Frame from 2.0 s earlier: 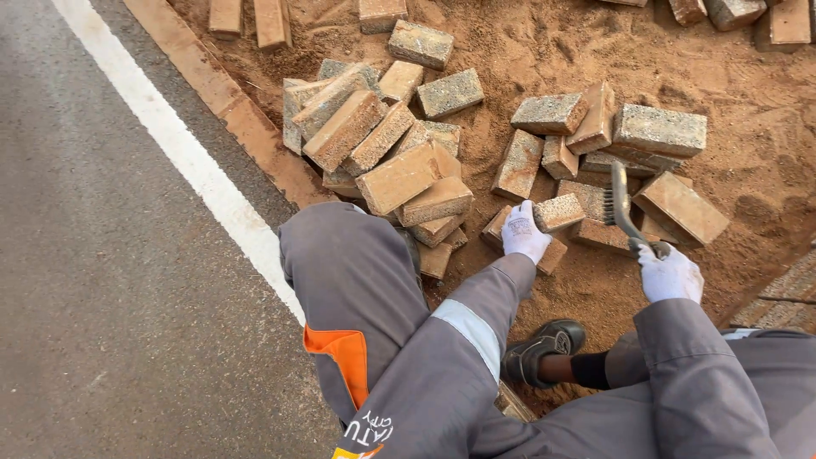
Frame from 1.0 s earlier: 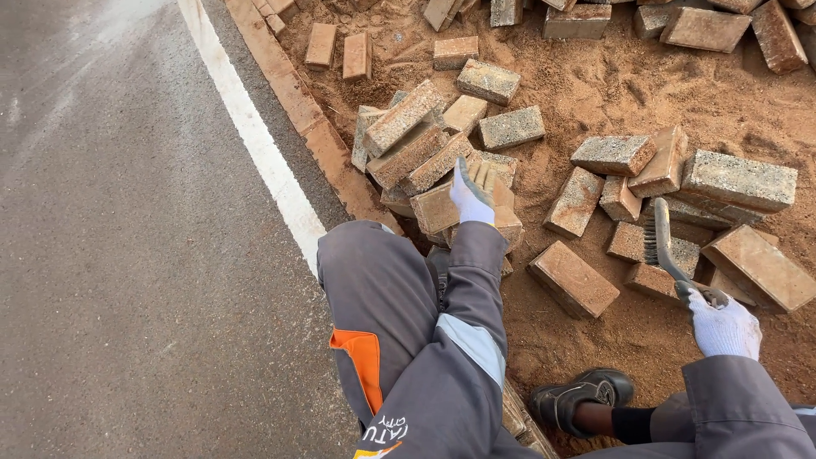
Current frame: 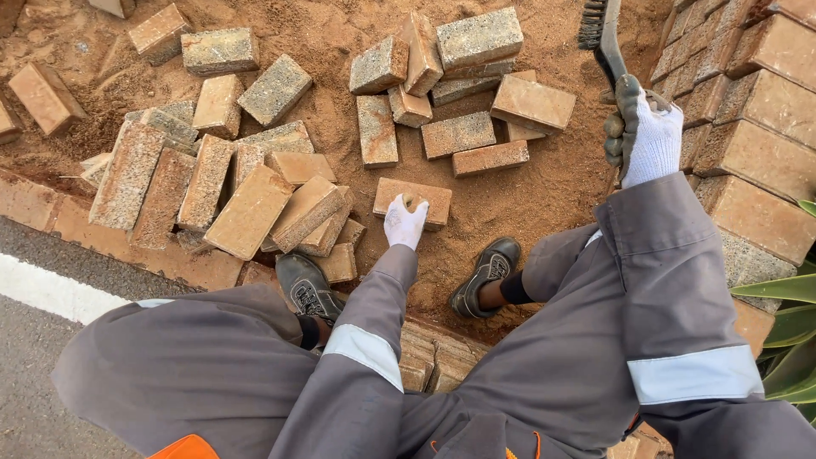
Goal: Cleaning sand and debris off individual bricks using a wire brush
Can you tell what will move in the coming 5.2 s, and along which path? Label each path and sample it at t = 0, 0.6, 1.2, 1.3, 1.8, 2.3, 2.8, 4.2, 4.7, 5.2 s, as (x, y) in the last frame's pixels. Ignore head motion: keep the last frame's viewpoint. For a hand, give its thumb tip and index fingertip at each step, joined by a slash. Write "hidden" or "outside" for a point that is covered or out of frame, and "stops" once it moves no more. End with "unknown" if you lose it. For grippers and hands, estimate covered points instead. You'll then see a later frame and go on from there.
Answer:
wire brush: (612, 54) (623, 27) (632, 25) (629, 27) (598, 49) (486, 95) (406, 170) (395, 167) (409, 173) (453, 176)
reddish-brown paving brick: (491, 158) (487, 163) (482, 142) (477, 135) (401, 178) (399, 188) (398, 190) (389, 194) (396, 194) (401, 193)
left hand: (425, 202)/(413, 198) (465, 183)/(455, 146) (494, 155)/(483, 129) (480, 150)/(469, 122) (410, 185)/(381, 158) (397, 215)/(380, 183) (392, 217)/(362, 183) stops
right hand: (625, 73)/(626, 98) (641, 46)/(638, 74) (650, 47)/(619, 72) (643, 58)/(630, 62) (611, 71)/(624, 100) (496, 146)/(493, 141) (428, 189)/(431, 193) (428, 191)/(424, 195) (438, 197)/(435, 193) (460, 190)/(469, 196)

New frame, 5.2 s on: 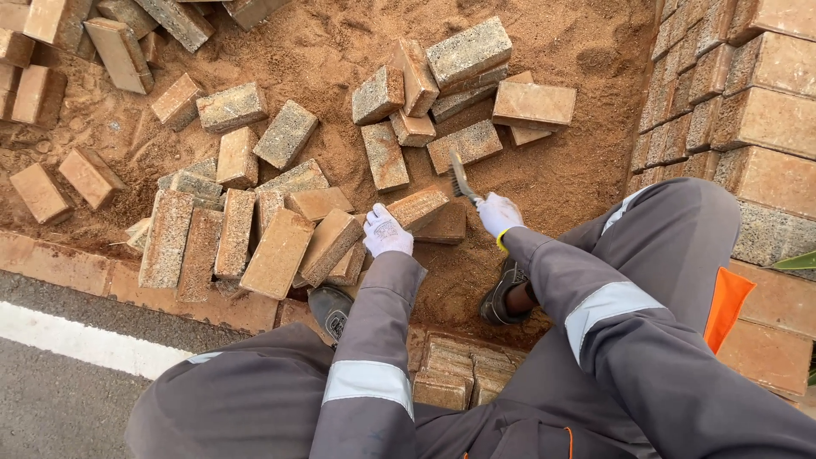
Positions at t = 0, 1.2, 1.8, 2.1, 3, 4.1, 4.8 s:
wire brush: (464, 185) (446, 179) (406, 190) (414, 175) (433, 169) (420, 155) (426, 173)
reddish-brown paving brick: (416, 209) (411, 210) (415, 207) (411, 207) (411, 202) (426, 183) (421, 185)
left hand: (409, 234)/(376, 209) (408, 232)/(375, 205) (408, 232)/(374, 206) (408, 232)/(374, 207) (420, 215)/(388, 187) (438, 203)/(407, 185) (436, 199)/(406, 185)
right hand: (473, 198)/(484, 202) (464, 204)/(472, 204) (435, 213)/(438, 212) (447, 195)/(452, 192) (450, 194)/(455, 200) (448, 182)/(447, 164) (464, 193)/(465, 179)

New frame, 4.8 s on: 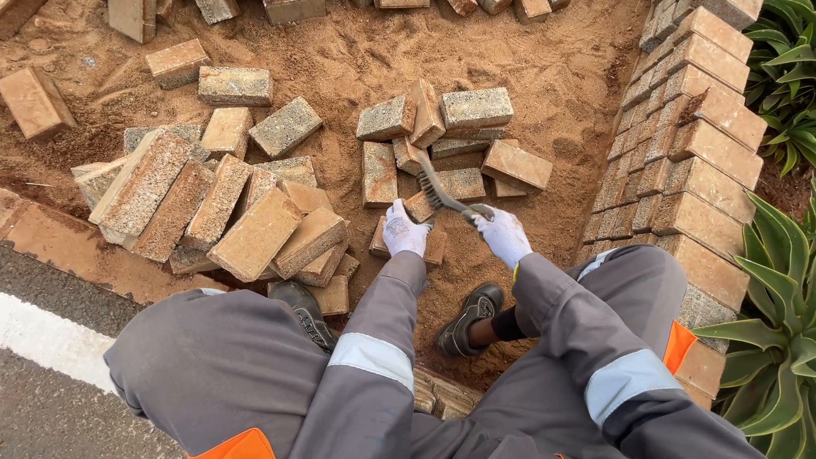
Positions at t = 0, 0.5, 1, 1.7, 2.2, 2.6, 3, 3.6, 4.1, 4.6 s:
wire brush: (441, 193) (439, 203) (419, 194) (458, 180) (443, 172) (413, 179) (435, 186) (472, 206) (416, 198) (423, 203)
reddish-brown paving brick: (420, 208) (420, 210) (419, 208) (425, 207) (408, 224) (399, 231) (393, 227) (412, 217) (395, 230) (390, 234)
left hand: (430, 224)/(405, 204) (431, 225)/(404, 205) (432, 226)/(405, 206) (432, 226)/(405, 205) (407, 246)/(394, 207) (402, 221)/(391, 206) (408, 203)/(361, 211) (408, 235)/(413, 193) (374, 244)/(366, 207) (366, 249)/(355, 216)
right hand: (473, 218)/(473, 207) (472, 227)/(470, 216) (451, 213)/(451, 199) (482, 203)/(484, 195) (453, 215)/(467, 214) (418, 209)/(421, 210) (433, 205)/(428, 210) (456, 214)/(450, 226) (441, 223)/(437, 224) (445, 231)/(440, 228)

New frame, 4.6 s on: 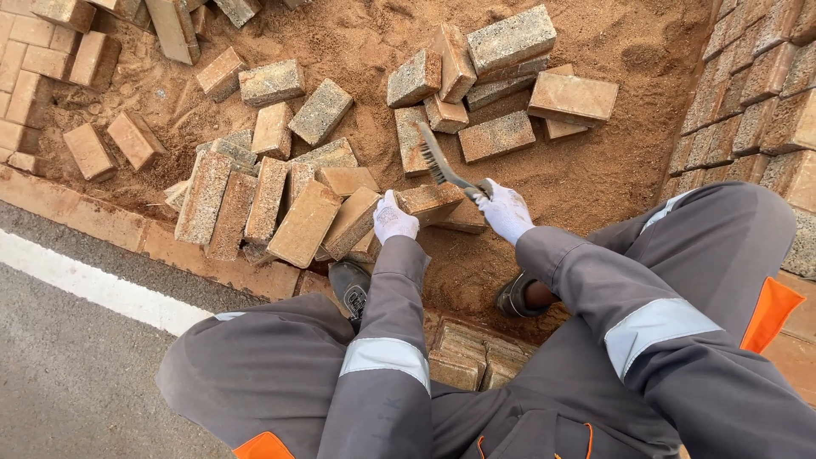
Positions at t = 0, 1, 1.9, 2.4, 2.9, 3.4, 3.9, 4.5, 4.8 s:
wire brush: (446, 171) (428, 173) (457, 176) (437, 184) (454, 181) (461, 178) (464, 195) (457, 209) (462, 160)
reddish-brown paving brick: (427, 204) (427, 206) (429, 205) (430, 205) (428, 205) (428, 203) (416, 210) (406, 212) (424, 175)
left hand: (405, 224)/(390, 192) (409, 230)/(389, 199) (412, 227)/(391, 198) (416, 229)/(393, 199) (417, 228)/(391, 199) (417, 224)/(391, 195) (394, 232)/(378, 202) (427, 212)/(425, 191) (440, 198)/(406, 178)
right hand: (473, 196)/(470, 193) (461, 201)/(457, 200) (476, 202)/(482, 203) (470, 209)/(471, 206) (474, 203)/(483, 204) (481, 198)/(490, 205) (477, 207)/(494, 213) (468, 221)/(486, 229) (474, 179)/(480, 199)

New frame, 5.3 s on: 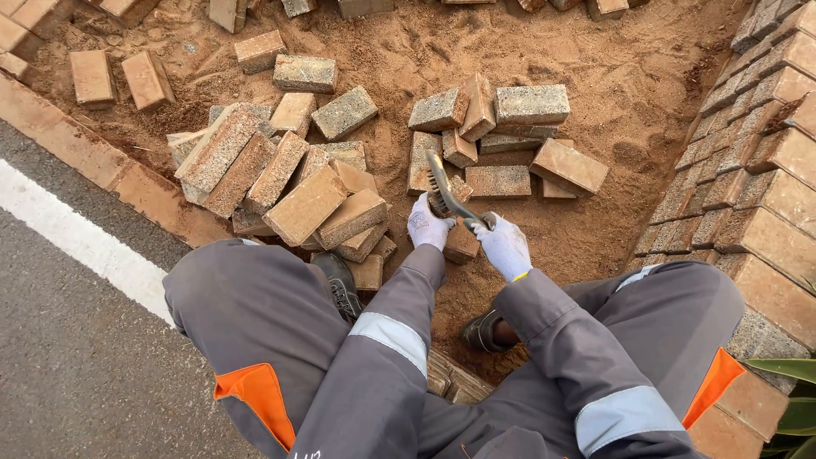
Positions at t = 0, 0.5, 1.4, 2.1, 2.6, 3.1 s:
wire brush: (449, 199) (462, 170) (472, 188) (562, 131) (613, 102) (600, 107)
reddish-brown paving brick: (450, 195) (452, 199) (444, 199) (437, 185) (377, 142) (379, 137)
left hand: (453, 221)/(433, 196) (455, 219)/(433, 193) (450, 220)/(430, 193) (452, 192)/(426, 189) (365, 134)/(350, 103) (405, 164)/(395, 163)
right hand: (472, 222)/(476, 220) (485, 200)/(488, 195) (505, 206)/(508, 200) (582, 160)/(589, 162) (622, 149)/(628, 147) (608, 142)/(618, 145)

